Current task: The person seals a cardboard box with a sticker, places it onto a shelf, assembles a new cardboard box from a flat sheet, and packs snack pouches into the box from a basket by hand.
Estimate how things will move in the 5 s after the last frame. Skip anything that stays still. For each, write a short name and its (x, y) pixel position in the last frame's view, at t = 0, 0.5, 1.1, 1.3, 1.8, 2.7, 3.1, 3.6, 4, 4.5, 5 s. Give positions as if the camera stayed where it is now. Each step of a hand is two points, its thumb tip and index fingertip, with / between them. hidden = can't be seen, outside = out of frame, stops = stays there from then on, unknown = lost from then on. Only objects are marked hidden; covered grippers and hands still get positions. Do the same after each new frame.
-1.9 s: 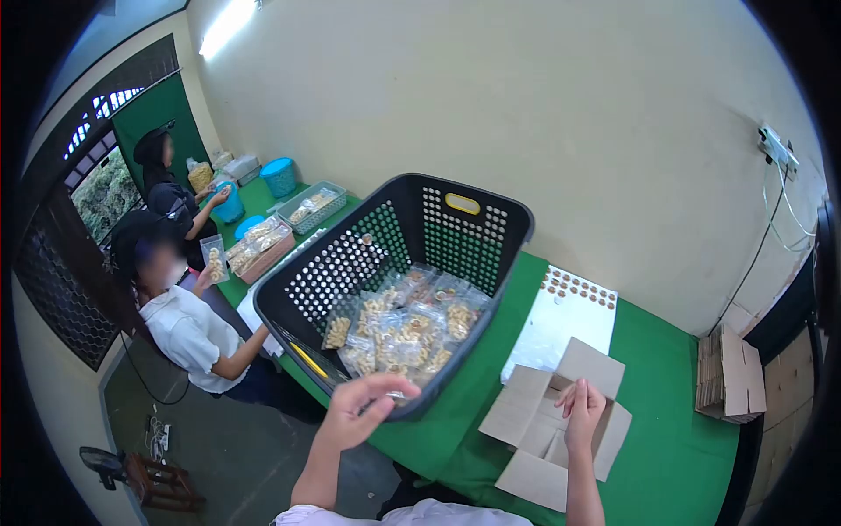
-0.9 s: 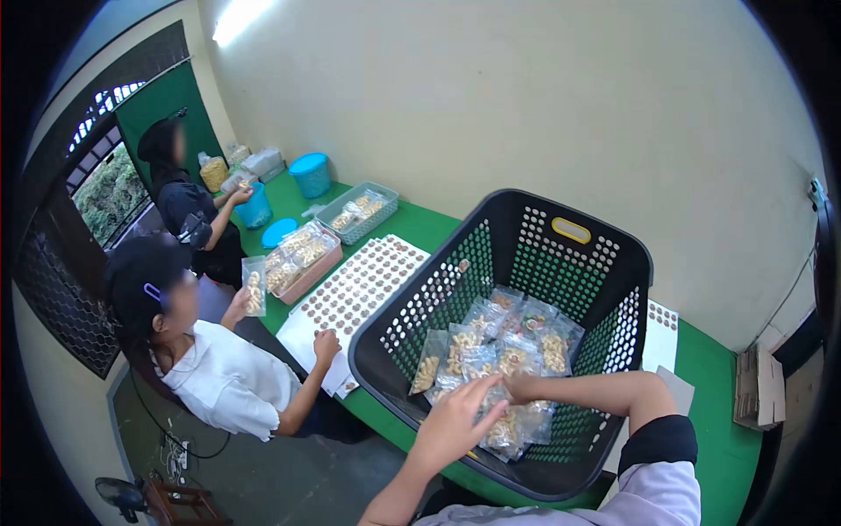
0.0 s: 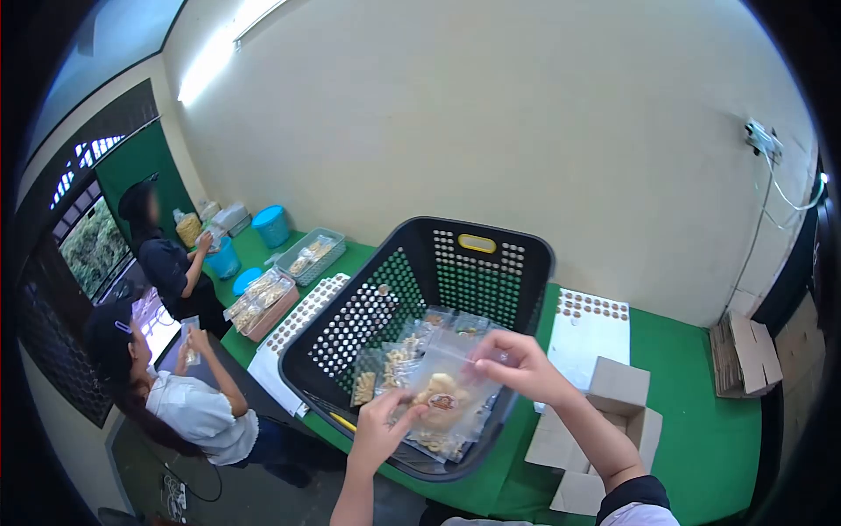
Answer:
clear pouch of cashew snacks: (445, 389) (610, 440) (641, 444) (638, 441) (652, 437) (645, 438) (633, 435) (644, 433) (645, 436) (639, 437) (637, 440)
left hand: (426, 409)/(413, 395) (604, 447)/(595, 449) (634, 453)/(627, 455) (629, 448)/(627, 447) (653, 439)/(646, 439) (644, 439)/(638, 440) (634, 434)/(628, 432) (639, 431)/(636, 432) (643, 441)/(636, 438) (635, 441)/(628, 441) (634, 442)/(627, 441)
right hand: (479, 366)/(476, 363) (615, 446)/(604, 438) (649, 450)/(644, 443) (647, 445)/(642, 439) (656, 433)/(652, 433) (656, 431)/(648, 437) (647, 430)/(639, 434) (655, 428)/(648, 432) (650, 433)/(648, 434) (649, 434)/(642, 434) (645, 439)/(642, 438)

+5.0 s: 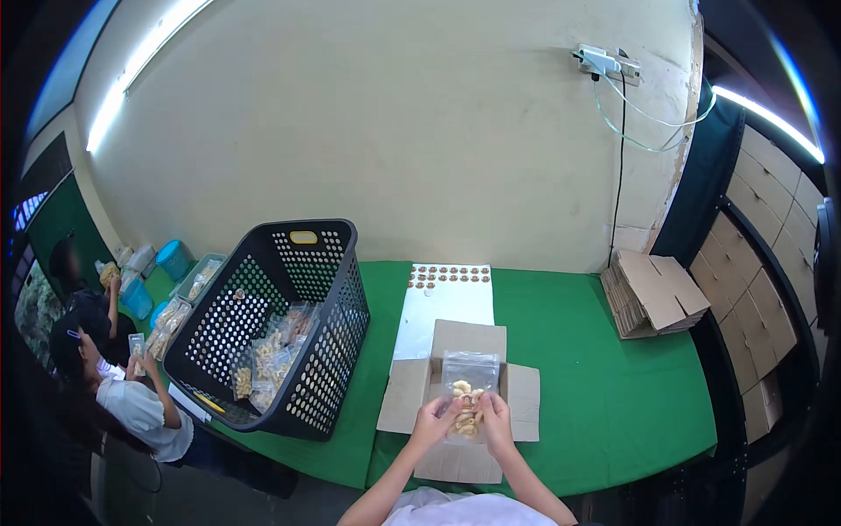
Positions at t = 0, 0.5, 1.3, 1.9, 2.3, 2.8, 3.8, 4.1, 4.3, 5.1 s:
clear pouch of cashew snacks: (468, 398) (469, 392) (471, 398) (475, 396) (479, 392) (481, 391) (471, 405) (449, 409) (442, 406) (463, 396)
left hand: (460, 401)/(460, 401) (460, 402)/(455, 406) (461, 395)/(465, 398) (470, 395)/(470, 396) (476, 393)/(474, 391) (468, 390)/(471, 392) (470, 383)/(471, 385) (441, 385)/(441, 392) (430, 379)/(434, 387) (467, 387)/(460, 378)
right hand: (477, 397)/(476, 396) (470, 404)/(473, 392) (478, 400)/(476, 395) (483, 387)/(480, 392) (487, 385)/(484, 390) (478, 394)/(481, 386) (479, 381)/(476, 384) (471, 394)/(464, 394) (466, 397)/(454, 394) (472, 398)/(477, 374)

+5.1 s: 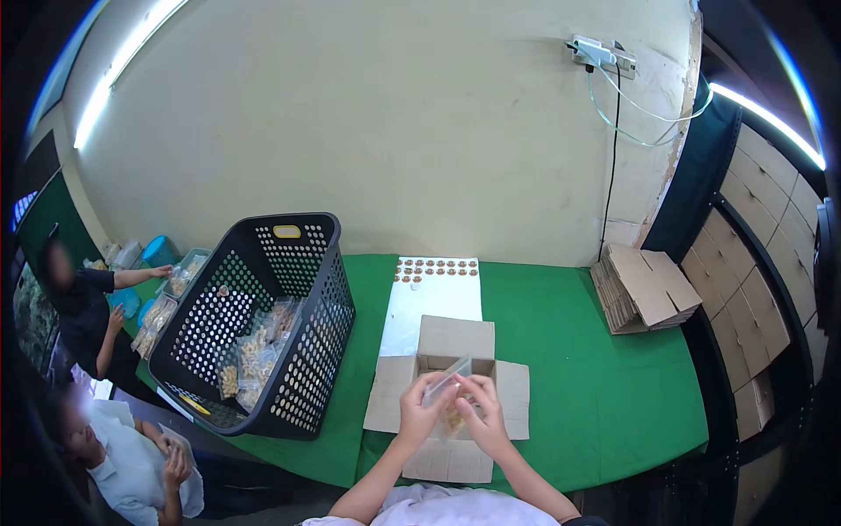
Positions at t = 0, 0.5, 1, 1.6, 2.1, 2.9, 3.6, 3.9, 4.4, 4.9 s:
clear pouch of cashew snacks: (449, 398) (450, 410) (427, 410) (418, 399) (445, 397) (427, 389) (449, 392) (448, 396) (450, 390) (456, 406)
left hand: (454, 389)/(447, 379) (447, 386)/(448, 386) (417, 379)/(414, 384) (415, 366)/(411, 363) (445, 396)/(446, 385) (417, 360)/(417, 363) (436, 395)/(437, 408) (435, 402)/(434, 418) (444, 410)/(446, 418) (452, 417)/(449, 424)
right hand: (459, 400)/(464, 376) (460, 389)/(462, 390) (447, 408)/(452, 415) (443, 407)/(441, 412) (452, 399)/(454, 391) (441, 400)/(445, 400) (454, 410)/(453, 425) (457, 408)/(453, 425) (455, 412)/(453, 428) (465, 400)/(459, 406)

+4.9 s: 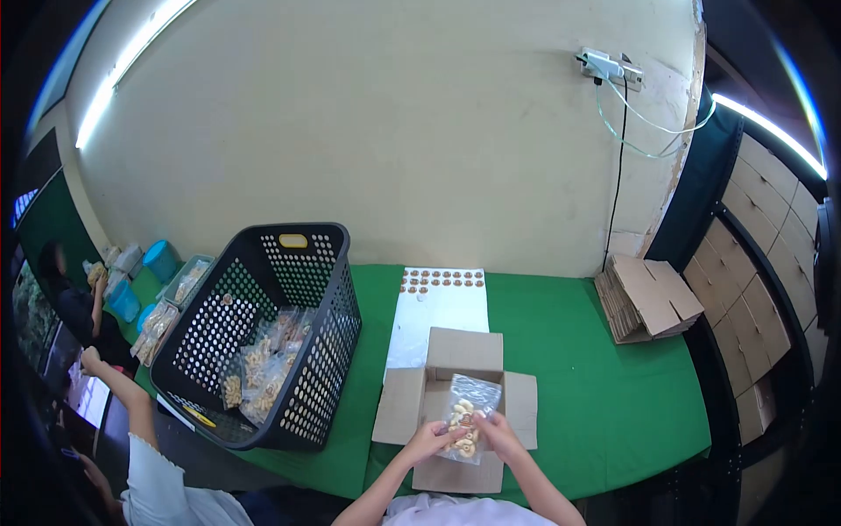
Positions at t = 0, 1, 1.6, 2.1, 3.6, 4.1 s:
clear pouch of cashew snacks: (468, 418) (445, 421) (440, 416) (443, 418) hidden hidden
clear pouch of cashew snacks: hidden hidden hidden hidden (273, 383) (201, 339)
left hand: (465, 429)/(461, 436) (420, 432)/(413, 404) (427, 431)/(413, 404) (227, 429)/(233, 424) (175, 364)/(178, 359) (168, 360)/(163, 349)
right hand: (477, 412)/(470, 418) (441, 427)/(463, 418) (431, 427)/(459, 415) (433, 423)/(441, 411) (282, 385)/(288, 369) (200, 316)/(203, 316)

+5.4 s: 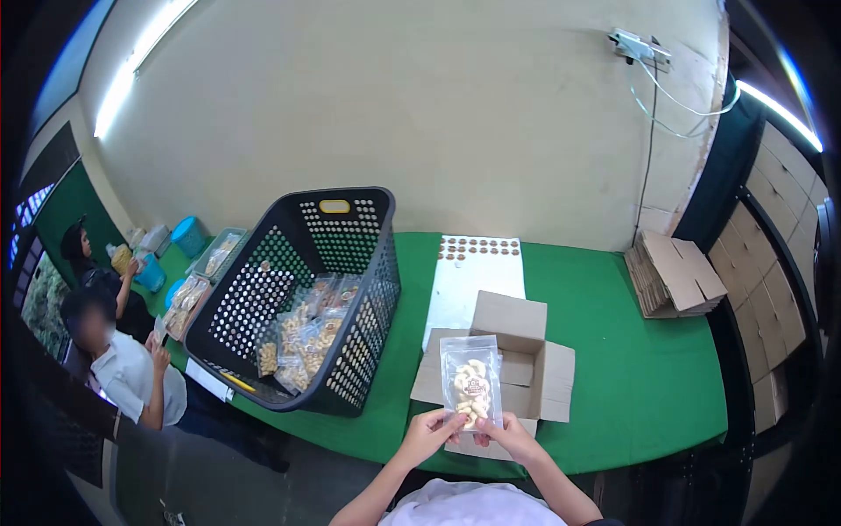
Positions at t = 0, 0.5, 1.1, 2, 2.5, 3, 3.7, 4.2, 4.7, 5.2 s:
clear pouch of cashew snacks: (472, 384) (495, 383) (508, 370) (507, 371) (510, 367) (506, 372) stops
left hand: (462, 419)/(465, 424) (494, 409)/(489, 405) (509, 378)/(506, 373) (502, 375)/(503, 370) (508, 376)/(505, 369) (506, 383)/(502, 370) (511, 383)/(509, 373) (505, 375)/(508, 373) (505, 375)/(505, 375) (498, 375)/(501, 375)
right hand: (480, 419)/(475, 432) (504, 414)/(498, 415) (519, 381)/(512, 382) (512, 381)/(510, 373) (515, 370)/(512, 367) (514, 369)/(511, 369) (517, 366)/(511, 368) (515, 369)/(508, 370) (514, 367)/(508, 368) (509, 373)/(505, 370)

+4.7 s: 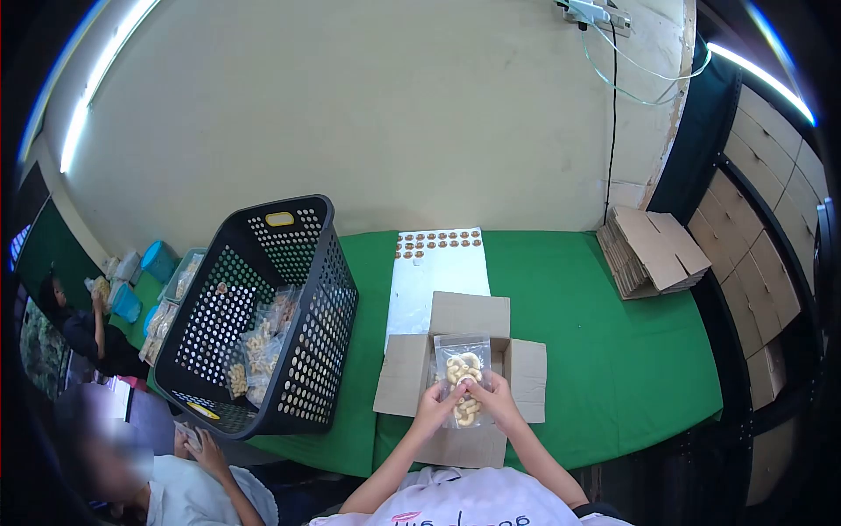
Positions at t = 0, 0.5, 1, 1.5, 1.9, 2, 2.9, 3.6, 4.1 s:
clear pouch of cashew snacks: (464, 381) (460, 383) (456, 379) (472, 378) (473, 378) (472, 379) (464, 381) (454, 380) (452, 404)
left hand: (461, 386)/(464, 385) (454, 386)/(459, 385) (448, 379)/(450, 386) (471, 387)/(471, 381) (468, 382)/(471, 377) (468, 379)/(471, 376) (458, 383)/(462, 380) (445, 383)/(446, 384) (444, 369)/(447, 366)

